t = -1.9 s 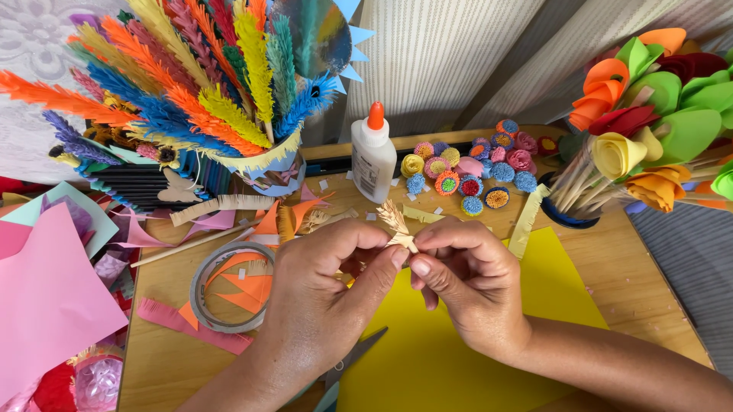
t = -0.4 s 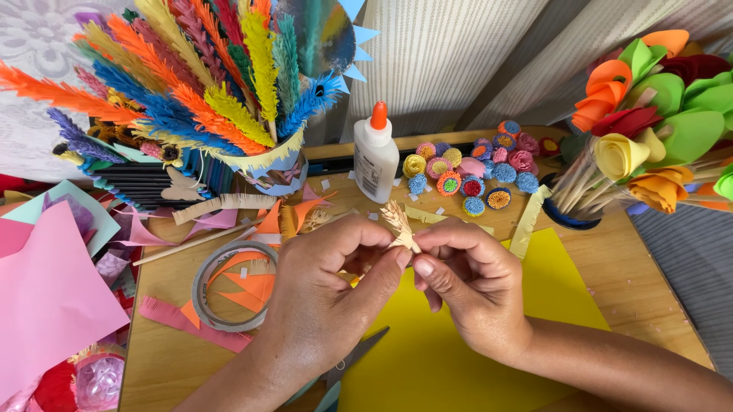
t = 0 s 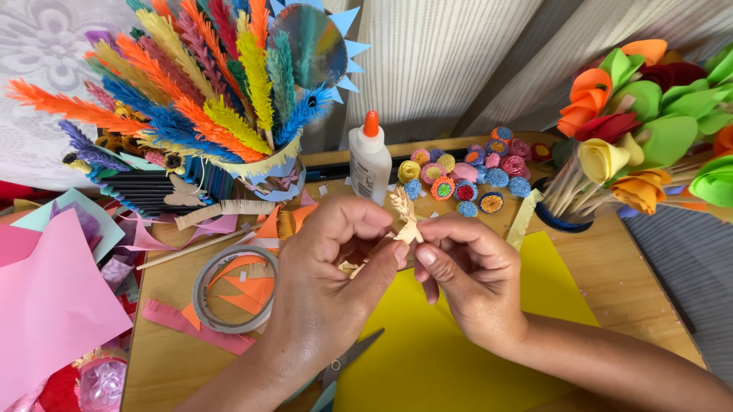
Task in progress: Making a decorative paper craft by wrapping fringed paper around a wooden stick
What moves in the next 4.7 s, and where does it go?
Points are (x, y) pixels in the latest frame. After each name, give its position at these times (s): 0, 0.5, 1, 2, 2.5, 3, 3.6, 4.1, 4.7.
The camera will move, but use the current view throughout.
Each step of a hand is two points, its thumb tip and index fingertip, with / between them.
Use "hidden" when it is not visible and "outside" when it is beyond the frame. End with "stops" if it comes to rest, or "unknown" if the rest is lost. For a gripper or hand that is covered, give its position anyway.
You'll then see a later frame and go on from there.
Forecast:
wooden stick with beige fringed paper: (410, 232) (471, 187) (468, 179) (463, 180) (465, 179) (466, 183) (467, 186) stops
left hand: (401, 248)/(388, 230) (460, 180)/(442, 141) (473, 187)/(440, 125) (449, 179)/(438, 126) (453, 180)/(436, 123) (458, 181)/(436, 118) (460, 184)/(437, 121) (461, 183)/(442, 121) (461, 183)/(436, 115)
right hand: (426, 255)/(423, 233) (465, 210)/(472, 172) (462, 203)/(469, 167) (462, 207)/(467, 183) (461, 209)/(467, 169) (469, 214)/(470, 173) (471, 216)/(467, 176) (471, 220)/(473, 181) (464, 220)/(469, 176)

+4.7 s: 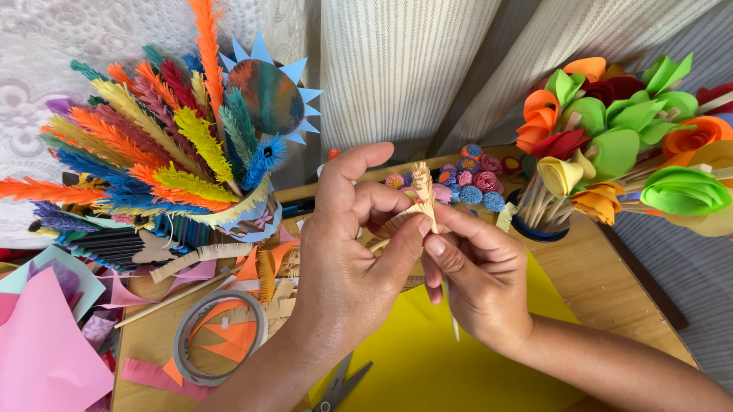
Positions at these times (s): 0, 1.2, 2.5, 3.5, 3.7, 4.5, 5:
left hand: (420, 217)/(388, 154) (421, 212)/(391, 158) (417, 243)/(424, 179) (409, 213)/(382, 172) (407, 216)/(381, 175) (415, 222)/(388, 178) (425, 228)/(398, 180)
right hand: (434, 249)/(433, 205) (441, 246)/(432, 205) (445, 234)/(430, 199) (431, 238)/(408, 219) (434, 243)/(423, 210) (439, 239)/(432, 214) (444, 228)/(438, 243)

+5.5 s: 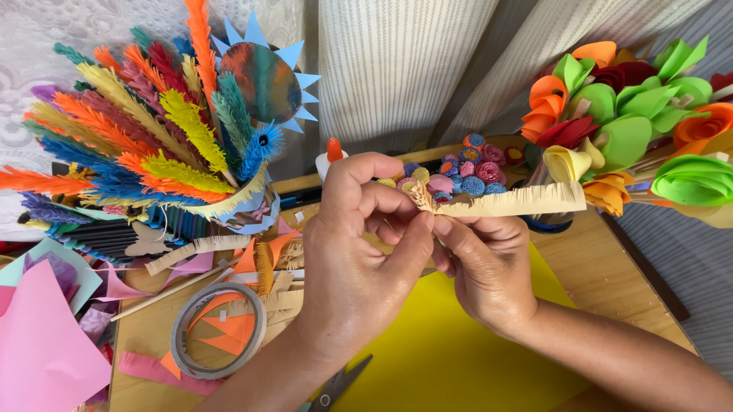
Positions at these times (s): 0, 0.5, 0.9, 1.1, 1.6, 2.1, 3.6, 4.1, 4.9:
wooden stick with beige fringed paper: (434, 211) (425, 219) (427, 210) (424, 203) (429, 191) (418, 199) (417, 195) (418, 197) (420, 201)
left hand: (423, 220)/(398, 174) (403, 241)/(422, 184) (437, 223)/(379, 252) (432, 218)/(431, 205) (421, 220)/(397, 178) (422, 212)/(413, 213) (414, 204)/(406, 206) (411, 202)/(406, 206) (417, 208)/(407, 212)
right hand: (438, 223)/(431, 227) (428, 227)/(419, 219) (435, 218)/(430, 196) (434, 214)/(428, 187) (447, 192)/(436, 176) (441, 202)/(425, 184) (431, 211)/(430, 196) (429, 215)/(427, 198) (427, 222)/(430, 204)

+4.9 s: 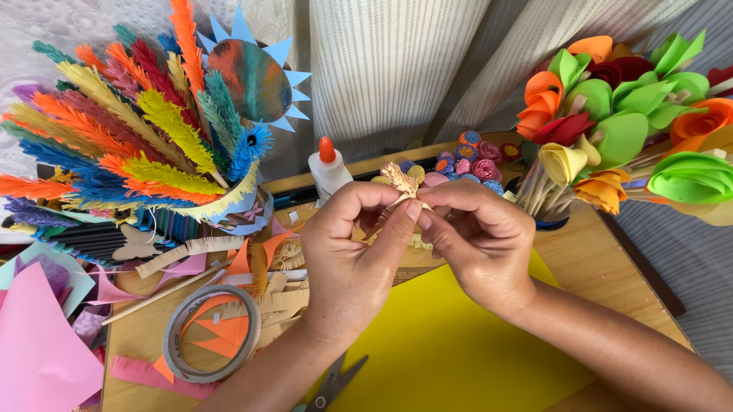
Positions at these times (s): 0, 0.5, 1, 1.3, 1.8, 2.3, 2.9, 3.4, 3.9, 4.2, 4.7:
left hand: (411, 205)/(401, 210) (415, 200)/(409, 209) (418, 204)/(411, 203) (417, 203)/(401, 193) (414, 202)/(385, 169) (412, 204)/(380, 163) (413, 203)/(381, 159) (410, 204)/(372, 161) (410, 205)/(372, 163) (414, 205)/(377, 165) (412, 203)/(371, 159)

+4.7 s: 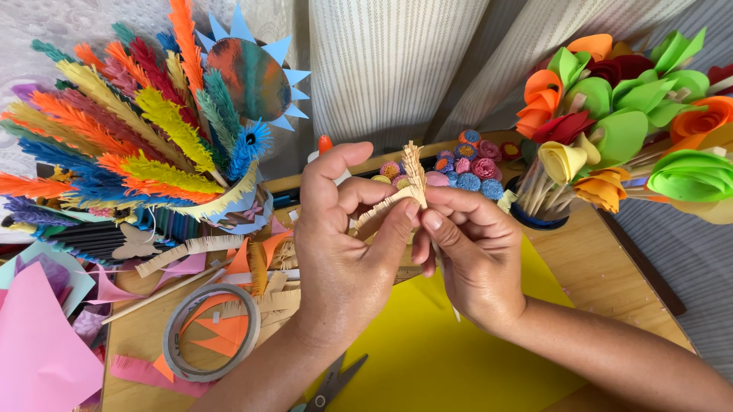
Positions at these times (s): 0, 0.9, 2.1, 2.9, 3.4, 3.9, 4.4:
right hand: (431, 223)/(427, 195) (424, 237)/(426, 200) (426, 221)/(421, 188) (429, 228)/(426, 194) (429, 237)/(429, 198) (425, 231)/(431, 205) (432, 226)/(432, 201)

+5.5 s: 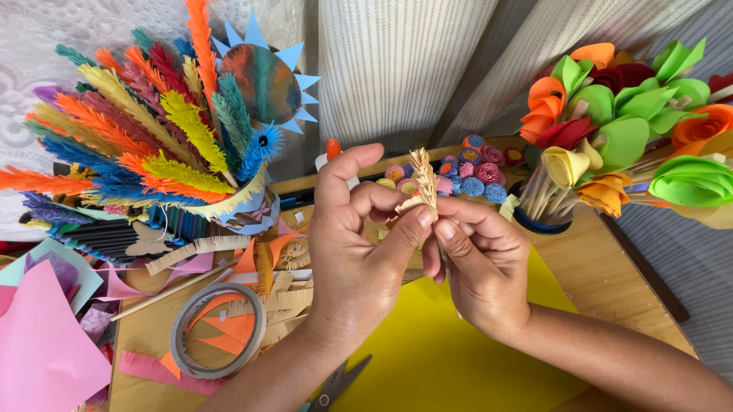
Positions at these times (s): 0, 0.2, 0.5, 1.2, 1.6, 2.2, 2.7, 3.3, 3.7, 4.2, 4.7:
wooden stick with beige fringed paper: (432, 205) (425, 209) (426, 206) (428, 204) (429, 204) (432, 207) (420, 209) (413, 208) stops
left hand: (427, 209)/(381, 158) (418, 201)/(374, 153) (417, 198)/(376, 153) (415, 201)/(368, 149) (417, 200)/(374, 154) (426, 206)/(382, 154) (416, 202)/(371, 147) (403, 192)/(355, 136) (405, 192)/(355, 139) (411, 193)/(358, 140) (407, 193)/(361, 142)
right hand: (444, 230)/(435, 202) (423, 243)/(427, 196) (427, 236)/(429, 196) (434, 233)/(437, 190) (438, 237)/(441, 190) (444, 242)/(438, 197) (426, 234)/(425, 196) (414, 235)/(424, 191) (414, 235)/(425, 189) (421, 233)/(431, 193) (415, 232)/(420, 194)

